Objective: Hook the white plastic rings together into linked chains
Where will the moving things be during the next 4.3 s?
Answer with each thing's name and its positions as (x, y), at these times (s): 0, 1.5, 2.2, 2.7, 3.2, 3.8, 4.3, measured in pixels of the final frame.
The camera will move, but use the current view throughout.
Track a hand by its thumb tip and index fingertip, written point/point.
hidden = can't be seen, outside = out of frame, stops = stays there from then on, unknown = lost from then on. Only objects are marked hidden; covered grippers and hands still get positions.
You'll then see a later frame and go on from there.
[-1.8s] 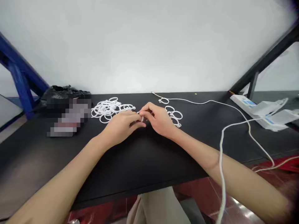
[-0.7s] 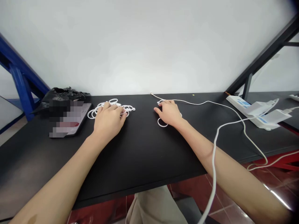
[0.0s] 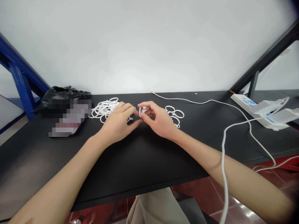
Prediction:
bunch of white plastic rings: (132, 116) (131, 118) (131, 118) (133, 112) (125, 116) (131, 116) (133, 118)
white plastic ring: (170, 109) (170, 109) (170, 109) hidden hidden (138, 114) (138, 116)
left hand: (140, 119)/(138, 117) (140, 120)/(140, 111) (140, 120)/(140, 112) (137, 115)/(136, 106) (130, 121)/(124, 115) (138, 118)/(138, 107) (139, 120)/(138, 112)
right hand: (141, 114)/(138, 107) (139, 115)/(135, 115) (138, 117)/(139, 120) (147, 103)/(149, 103) (161, 110)/(160, 109) (147, 114)/(136, 116) (141, 115)/(135, 114)

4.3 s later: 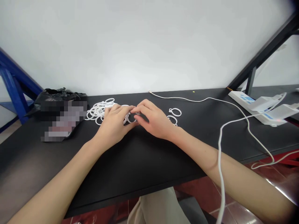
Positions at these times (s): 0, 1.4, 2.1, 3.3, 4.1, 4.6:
bunch of white plastic rings: (128, 118) (130, 115) (126, 115) (127, 117) (132, 113) (136, 110)
white plastic ring: (172, 120) (172, 120) (172, 120) (148, 120) (144, 125) (132, 109)
left hand: (135, 120)/(135, 112) (135, 119)/(135, 109) (130, 118)/(130, 109) (133, 117)/(135, 113) (148, 123)/(146, 125) (137, 115)/(138, 120)
right hand: (137, 116)/(131, 115) (146, 102)/(152, 109) (165, 86)/(160, 92) (147, 109)/(155, 115) (140, 101)/(144, 119) (138, 107)/(136, 109)

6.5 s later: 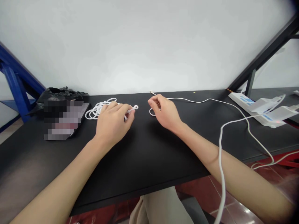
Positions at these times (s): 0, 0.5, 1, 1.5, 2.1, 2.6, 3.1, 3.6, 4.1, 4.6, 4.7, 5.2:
bunch of white plastic rings: (132, 110) (125, 114) (130, 116) (134, 120) (137, 120) (136, 119) (136, 120) (137, 118) (137, 120) stops
white plastic ring: (153, 112) (155, 111) (145, 112) (140, 113) hidden hidden hidden hidden hidden hidden hidden hidden
left hand: (132, 110)/(131, 113) (123, 112)/(119, 119) (134, 114)/(133, 113) (134, 114)/(135, 114) (136, 114)/(137, 113) (133, 114)/(132, 120) (133, 114)/(134, 120) (134, 113)/(137, 115) (132, 113)/(136, 114) (131, 115)/(136, 116) (132, 116)/(135, 120) (135, 115)/(137, 119)
right hand: (150, 101)/(150, 104) (159, 107)/(159, 108) (150, 107)/(149, 107) (141, 114)/(141, 114) (144, 113)/(143, 115) (136, 116)/(135, 114) (137, 114)/(135, 116) (137, 115)/(137, 114) (137, 113)/(140, 117) (134, 118)/(137, 115) (134, 119)/(136, 116) (137, 114)/(140, 120)

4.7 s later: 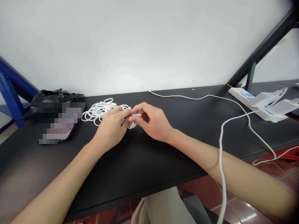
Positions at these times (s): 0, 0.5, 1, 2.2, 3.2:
bunch of white plastic rings: (132, 121) (133, 121) (133, 116) (122, 108) (117, 113)
left hand: (128, 116)/(132, 120) (131, 115)/(134, 119) (139, 117)/(141, 110) (131, 108)/(127, 99) (122, 108)/(113, 100)
right hand: (129, 119)/(132, 115) (132, 114)/(136, 119) (135, 109)/(136, 113) (145, 97)/(143, 98) (147, 107)/(147, 110)

